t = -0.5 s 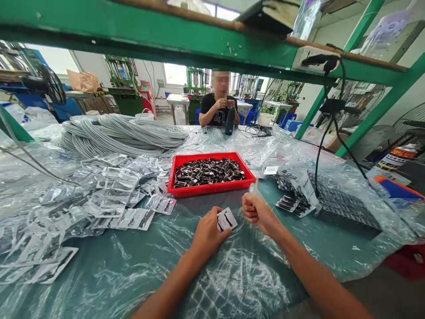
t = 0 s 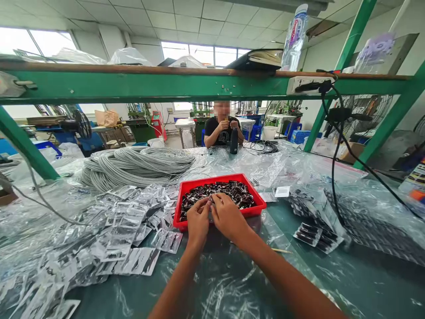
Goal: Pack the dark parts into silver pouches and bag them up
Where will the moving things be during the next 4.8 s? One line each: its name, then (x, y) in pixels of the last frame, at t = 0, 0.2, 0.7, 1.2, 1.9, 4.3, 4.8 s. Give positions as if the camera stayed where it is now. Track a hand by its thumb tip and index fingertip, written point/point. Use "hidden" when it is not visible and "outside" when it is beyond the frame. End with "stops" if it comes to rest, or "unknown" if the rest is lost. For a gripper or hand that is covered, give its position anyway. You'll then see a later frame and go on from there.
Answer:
silver blister pack: (210, 206) (210, 200) (207, 196) (209, 192) (207, 185) hidden hidden
silver blister pack: (268, 197) (268, 197) (268, 197) (268, 197) (268, 197) (275, 191) (254, 265)
left hand: (213, 201)/(211, 199) (212, 190)/(212, 189) (205, 191)/(206, 188) (208, 188)/(207, 185) (206, 190)/(204, 182) (270, 197)/(270, 192) (257, 287)/(246, 249)
right hand: (212, 206)/(208, 197) (209, 189)/(209, 190) (225, 190)/(216, 188) (207, 190)/(206, 191) (208, 195)/(204, 190) unknown

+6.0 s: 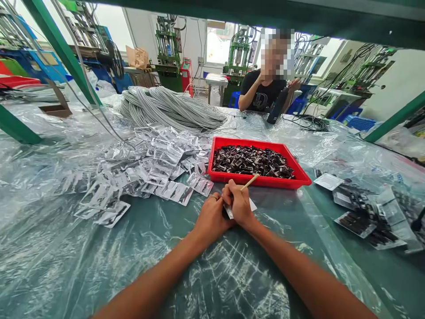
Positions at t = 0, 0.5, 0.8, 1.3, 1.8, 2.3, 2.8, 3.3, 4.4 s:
thin wooden stick: (248, 183) (262, 173) (271, 177) (252, 177) (274, 174) (262, 181) (261, 204) (268, 193) (268, 193)
silver blister pack: (239, 207) (232, 209) (232, 209) (230, 211) (238, 209) (235, 210) (234, 211) (243, 151) (243, 148)
left hand: (233, 218)/(231, 207) (232, 221)/(226, 206) (234, 217)/(227, 205) (232, 219)/(226, 207) (239, 219)/(235, 206) (237, 218)/(233, 207) (238, 220)/(231, 208) (247, 142)/(243, 142) (242, 146)/(239, 140)
right hand: (229, 179)/(230, 203) (239, 179)/(247, 199) (245, 172)/(247, 193) (229, 186)/(241, 204) (249, 171)/(253, 190) (236, 187)/(246, 206) (271, 213)/(267, 205) (247, 148)/(242, 141) (254, 148)/(248, 142)

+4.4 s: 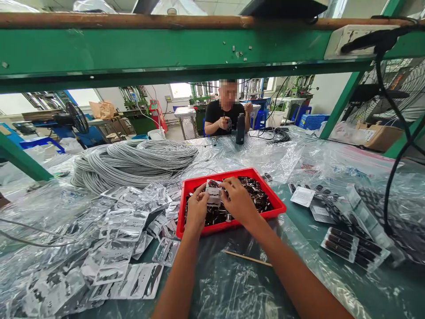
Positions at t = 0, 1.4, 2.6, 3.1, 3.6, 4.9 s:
thin wooden stick: (247, 258) (247, 258) (247, 258) outside hidden (266, 239)
silver blister pack: (213, 193) (211, 185) hidden hidden hidden hidden
silver blister pack: (303, 197) (303, 197) (303, 197) (306, 189) (285, 253) (245, 274)
right hand: (224, 191)/(217, 185) (214, 194)/(213, 193) (213, 223)/(215, 220) outside outside (240, 230)/(244, 252)

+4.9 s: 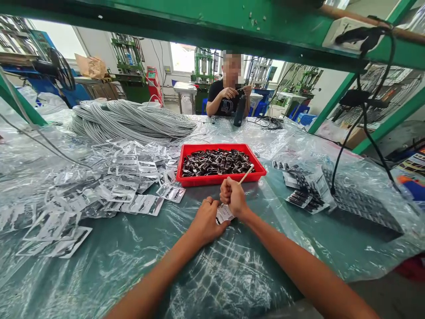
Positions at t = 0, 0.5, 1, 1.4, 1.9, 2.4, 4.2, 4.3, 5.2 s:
thin wooden stick: (245, 176) (254, 185) (248, 179) (272, 190) (263, 195) (256, 200) stops
silver blister pack: (224, 214) (225, 218) (228, 215) (231, 217) (216, 179) (210, 163) hidden hidden hidden
silver blister pack: (291, 180) (291, 180) (291, 180) (291, 180) (291, 180) (291, 180) (291, 180) (291, 180) (219, 233)
left hand: (227, 223)/(223, 207) (227, 224)/(224, 213) (232, 226)/(226, 210) (233, 229)/(228, 212) (218, 171)/(215, 173) (212, 153)/(214, 156) unknown
right hand: (227, 174)/(228, 191) (233, 189)/(237, 205) (228, 181)/(230, 196) (246, 190)/(248, 205) (228, 181)/(219, 172) (214, 153)/(213, 158) (209, 156)/(203, 147) (242, 152)/(238, 147) (233, 228)/(221, 222)

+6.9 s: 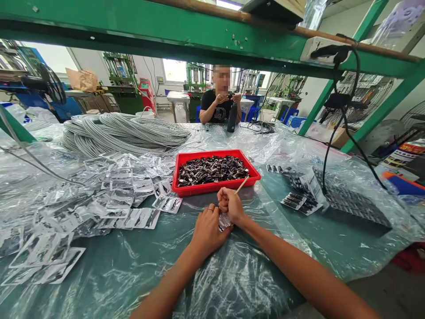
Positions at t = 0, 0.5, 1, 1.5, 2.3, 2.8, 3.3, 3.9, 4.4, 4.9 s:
thin wooden stick: (242, 185) (246, 189) (251, 194) (235, 201) (229, 185) stops
silver blister pack: (224, 222) (228, 218) (226, 220) (217, 205) (203, 161) (198, 158) (203, 161) (198, 153) hidden hidden
left hand: (229, 226)/(221, 216) (228, 228)/(221, 218) (228, 228)/(221, 219) (216, 215)/(214, 199) (203, 155)/(204, 158) (196, 158)/(196, 158) (204, 160)/(204, 160) (200, 158)/(200, 156) unknown
right hand: (223, 186)/(223, 198) (239, 182)/(238, 194) (230, 199)/(233, 213) (241, 208)/(238, 196) (202, 157)/(200, 160) (205, 161)/(200, 156) (206, 163)/(200, 161) (199, 162)/(198, 158) (230, 152)/(223, 145) (269, 169)/(266, 166)

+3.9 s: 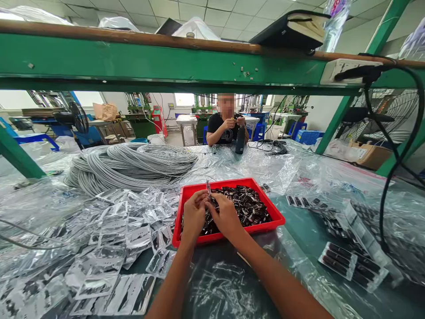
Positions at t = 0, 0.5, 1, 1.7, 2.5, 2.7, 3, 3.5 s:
thin wooden stick: (244, 260) (244, 260) (244, 260) (270, 315) (235, 288) outside (254, 265) (287, 276)
silver blister pack: hidden hidden hidden (220, 307) (227, 297) (226, 300) (233, 290) (240, 291)
right hand: (210, 202)/(208, 195) (246, 187)/(237, 177) (298, 207)/(292, 201) (284, 302)/(280, 303) (218, 260)/(218, 284) (227, 274)/(228, 300) (230, 244)/(230, 262) (249, 249)/(249, 267)

